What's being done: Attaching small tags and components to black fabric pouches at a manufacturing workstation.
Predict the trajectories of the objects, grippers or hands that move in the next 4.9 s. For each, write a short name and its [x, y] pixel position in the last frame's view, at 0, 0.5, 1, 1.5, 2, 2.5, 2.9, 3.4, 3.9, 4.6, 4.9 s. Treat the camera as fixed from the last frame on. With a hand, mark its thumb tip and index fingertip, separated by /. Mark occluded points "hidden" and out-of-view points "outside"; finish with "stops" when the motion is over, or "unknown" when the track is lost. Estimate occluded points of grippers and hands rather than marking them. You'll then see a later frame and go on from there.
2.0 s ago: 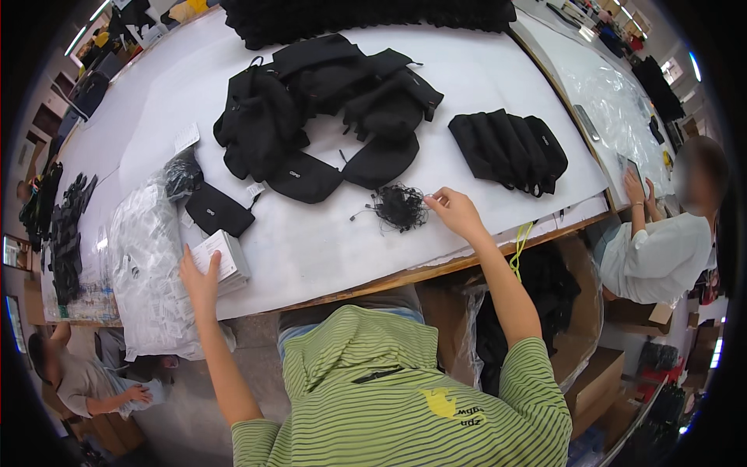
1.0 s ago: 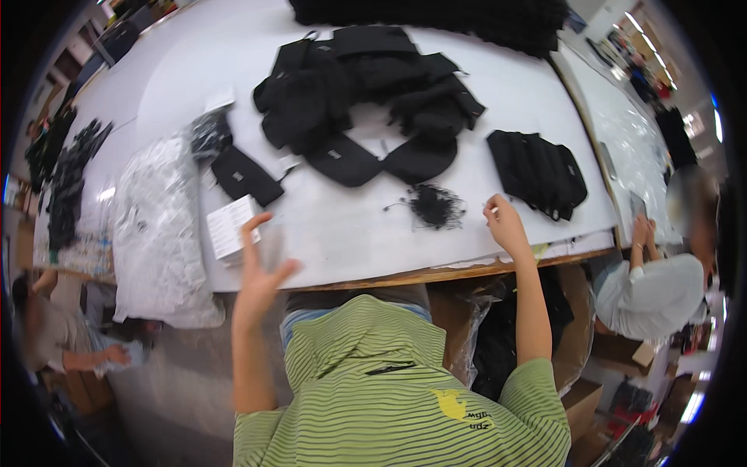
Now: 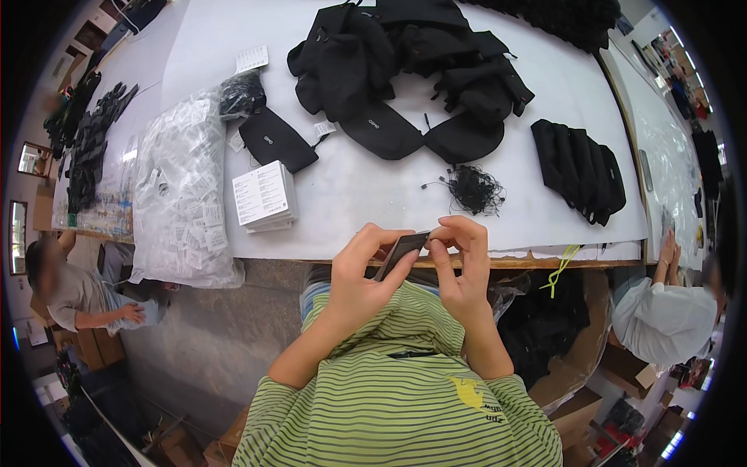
black and white hang tag: [403, 251] [403, 255] [408, 281] [413, 269] [433, 268] [419, 260] [429, 255] [420, 230] [413, 233] [401, 237] [398, 241]
black tag string: [434, 233] [435, 225] [426, 256] [424, 233] [456, 248] [439, 243] [448, 244] [428, 229] [367, 246] [403, 245] [413, 266]
black zip pouch: hidden hidden hidden hidden [334, 62] [368, 125] [360, 136] [355, 170] [344, 194] [344, 205] [345, 214]
black zip pouch: hidden hidden hidden hidden [368, 54] [422, 157] [421, 177] stops
left hand: [412, 255]/[407, 237] [410, 258]/[410, 238] [405, 274]/[407, 263] [421, 227]/[418, 226] [361, 88]/[361, 56] [358, 139]/[382, 139] [425, 133]/[421, 117] [392, 212]/[382, 208] [360, 250]/[359, 241] [377, 254]/[381, 253] [404, 273]/[403, 274]
right hand: [433, 242]/[444, 220] [427, 242]/[439, 229] [431, 263]/[439, 254] [427, 252]/[427, 251] [451, 259]/[449, 260] [437, 254]/[436, 255] [445, 252]/[442, 255] [427, 233]/[426, 233] [375, 254]/[373, 245] [429, 237]/[433, 226] [414, 248]/[418, 235]

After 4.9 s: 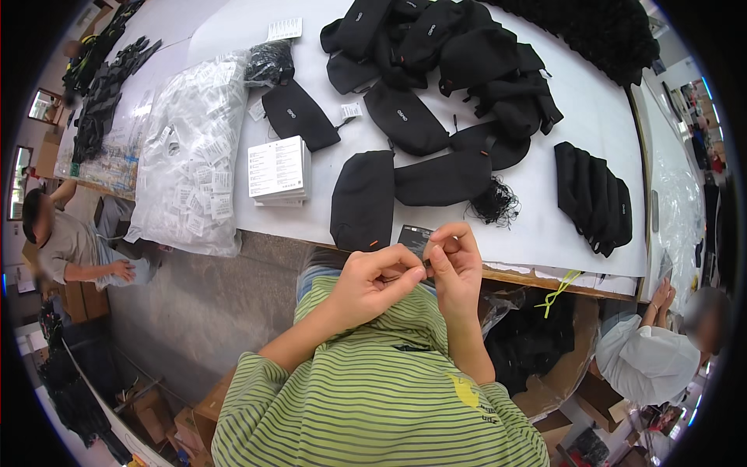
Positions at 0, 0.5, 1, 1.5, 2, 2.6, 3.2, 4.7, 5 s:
black and white hang tag: [414, 239] [414, 240] [451, 238] [441, 238] [430, 252] [432, 246] [430, 242] [439, 225] [435, 229]
black tag string: [426, 266] [421, 259] [444, 252] [436, 220] [439, 221] hidden hidden hidden hidden
black zip pouch: [363, 202] [364, 202] [384, 211] [376, 209] [379, 200] [381, 198] [372, 185] stops
left hand: [415, 272]/[414, 273] [415, 270]/[409, 270] [404, 205]/[416, 198] [360, 221]/[363, 212] [362, 214]/[370, 197] [370, 202]/[372, 192] [197, 135]/[187, 128] [201, 139]/[197, 134] [196, 134]/[196, 134]
right hand: [430, 249]/[435, 236] [423, 254]/[433, 240] [466, 242]/[476, 234] [473, 248]/[474, 237] [423, 281]/[427, 251] [436, 267]/[431, 253] [437, 262]/[431, 246] [451, 239]/[445, 223] [445, 241]/[443, 226]

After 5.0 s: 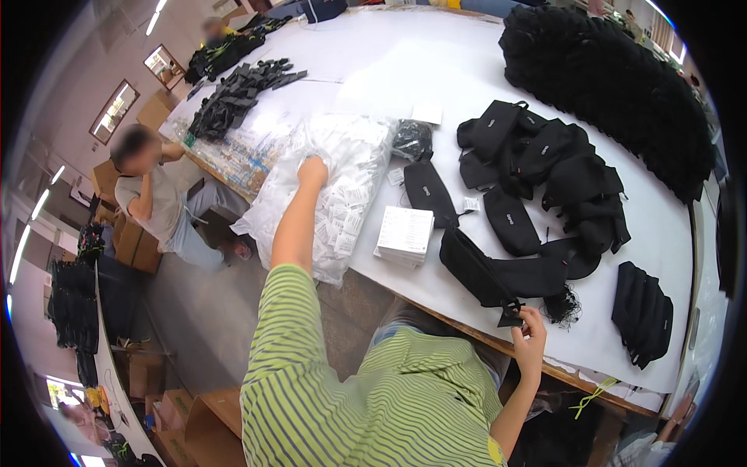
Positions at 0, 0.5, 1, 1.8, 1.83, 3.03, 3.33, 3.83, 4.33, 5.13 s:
black and white hang tag: [510, 318] [506, 315] [519, 334] [516, 328] [514, 334] [574, 331] [538, 334] hidden hidden hidden
black tag string: hidden hidden hidden [521, 318] [520, 319] [550, 369] hidden hidden hidden hidden
black zip pouch: [475, 267] [475, 267] [475, 267] [475, 272] [474, 274] [485, 364] [495, 359] [488, 369] [498, 343] [504, 318]
handful of white sachets: [313, 162] [318, 120] [485, 214] [474, 221] stops
left hand: [323, 171]/[321, 170] [339, 120]/[334, 122] [488, 248]/[490, 211] [485, 241]/[476, 235] [481, 250]/[473, 244] [470, 366]/[473, 355] [473, 360]/[482, 350] [477, 367]/[483, 356] [484, 261]/[486, 252] [499, 316]/[505, 303]
right hand: [515, 330]/[517, 316] [512, 327]/[514, 315] [514, 333]/[523, 318] [522, 329]/[524, 319] [523, 328]/[524, 319] [578, 331]/[572, 328] [544, 331]/[542, 352] [494, 371]/[503, 375] [505, 377]/[514, 370] [510, 349]/[516, 341]

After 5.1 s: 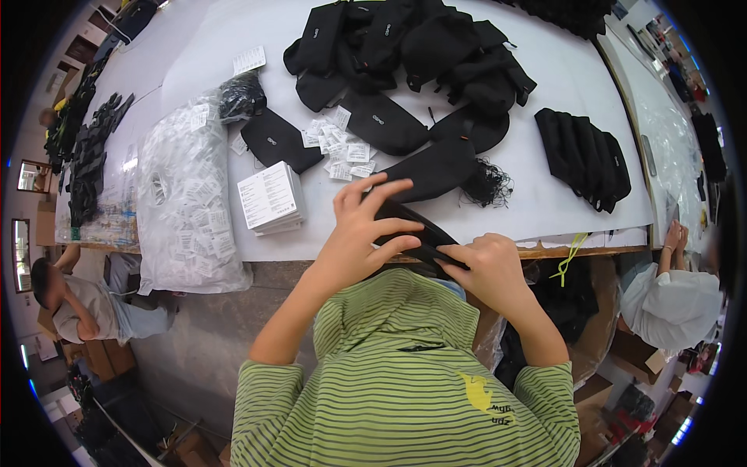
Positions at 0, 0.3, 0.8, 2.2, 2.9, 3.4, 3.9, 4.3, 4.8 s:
black zip pouch: [417, 237] [385, 212] [400, 231] [422, 218] [531, 175] [609, 162] stops
black and white hang tag: hidden hidden hidden hidden [267, 191] [256, 194] [233, 191] [239, 191] [309, 228]
black tag string: hidden hidden hidden hidden hidden hidden [498, 202] [507, 193] [537, 146]
left hand: [409, 238]/[407, 220] [391, 218]/[380, 194] [401, 220]/[395, 199] [371, 209]/[352, 172] [307, 205]/[312, 193] [246, 207]/[228, 201] [224, 205]/[218, 204] [229, 206]/[221, 192] [311, 222]/[300, 198]
right hand: [444, 264]/[447, 252] [423, 251]/[430, 238] [453, 226]/[430, 224] [465, 245]/[463, 205] [562, 213]/[569, 189] [609, 183]/[619, 174] [498, 214]/[505, 210] [511, 196]/[517, 195] [560, 118]/[561, 110]

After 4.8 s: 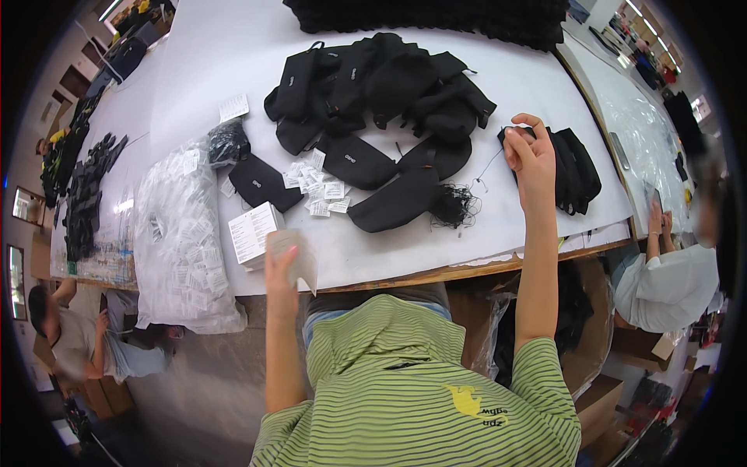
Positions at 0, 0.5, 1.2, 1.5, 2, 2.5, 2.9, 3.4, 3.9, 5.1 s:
black zip pouch: [396, 201] [396, 201] [396, 201] [396, 201] [396, 201] [396, 201] [396, 201] [396, 201] [396, 201] [352, 254]
black and white hang tag: [293, 258] [364, 259] [353, 258] [355, 256] [369, 258] [357, 256] [366, 261] [368, 267] [381, 291] [390, 251]
black tag string: [491, 161] [422, 243] [381, 252] [382, 252] [396, 254] [383, 256] [392, 248] [390, 245] [394, 265] [374, 282]
left hand: [294, 252]/[284, 232] [386, 264]/[379, 248] [377, 255]/[365, 243] [375, 255]/[366, 241] [386, 261]/[381, 247] [379, 258]/[369, 244] [379, 258]/[374, 247] [383, 261]/[378, 254] [389, 268]/[389, 270] [359, 294]/[354, 277]
right hand: [510, 132]/[510, 124] [423, 235]/[418, 198] [386, 259]/[385, 232] [390, 256]/[394, 249] [397, 245]/[398, 227] [388, 259]/[390, 248] [396, 254]/[401, 252] [394, 251]/[398, 246] [397, 271]/[401, 264] [382, 283]/[381, 276]

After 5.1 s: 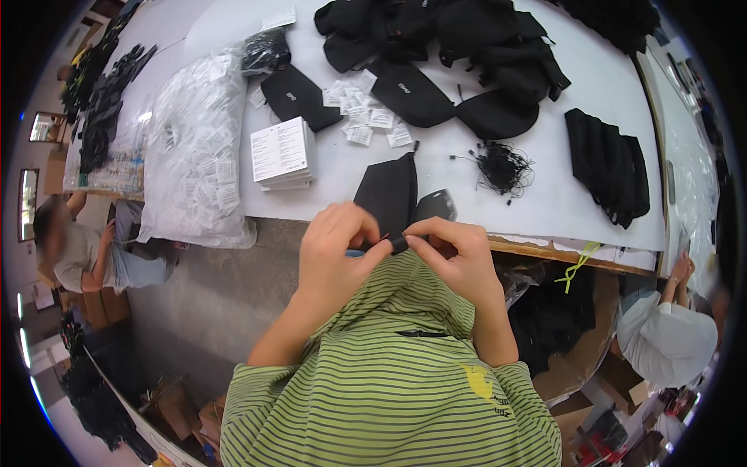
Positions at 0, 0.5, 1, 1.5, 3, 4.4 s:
black zip pouch: [386, 198] [371, 202] [379, 197] [382, 198] [407, 226] [418, 323]
black and white hang tag: [434, 208] [411, 224] [427, 242] [430, 230] [459, 208] hidden
black tag string: [405, 237] [411, 243] [419, 251] [439, 244] [482, 240] hidden
left hand: [385, 246]/[384, 227] [371, 243]/[368, 231] [393, 256]/[396, 250] [432, 253]/[427, 249] [385, 211]/[392, 194] [385, 340]/[390, 322]
right hand: [413, 241]/[414, 231] [398, 253]/[401, 247] [448, 247]/[454, 227] [458, 246]/[444, 225] [497, 229]/[497, 202] [450, 301]/[438, 294]

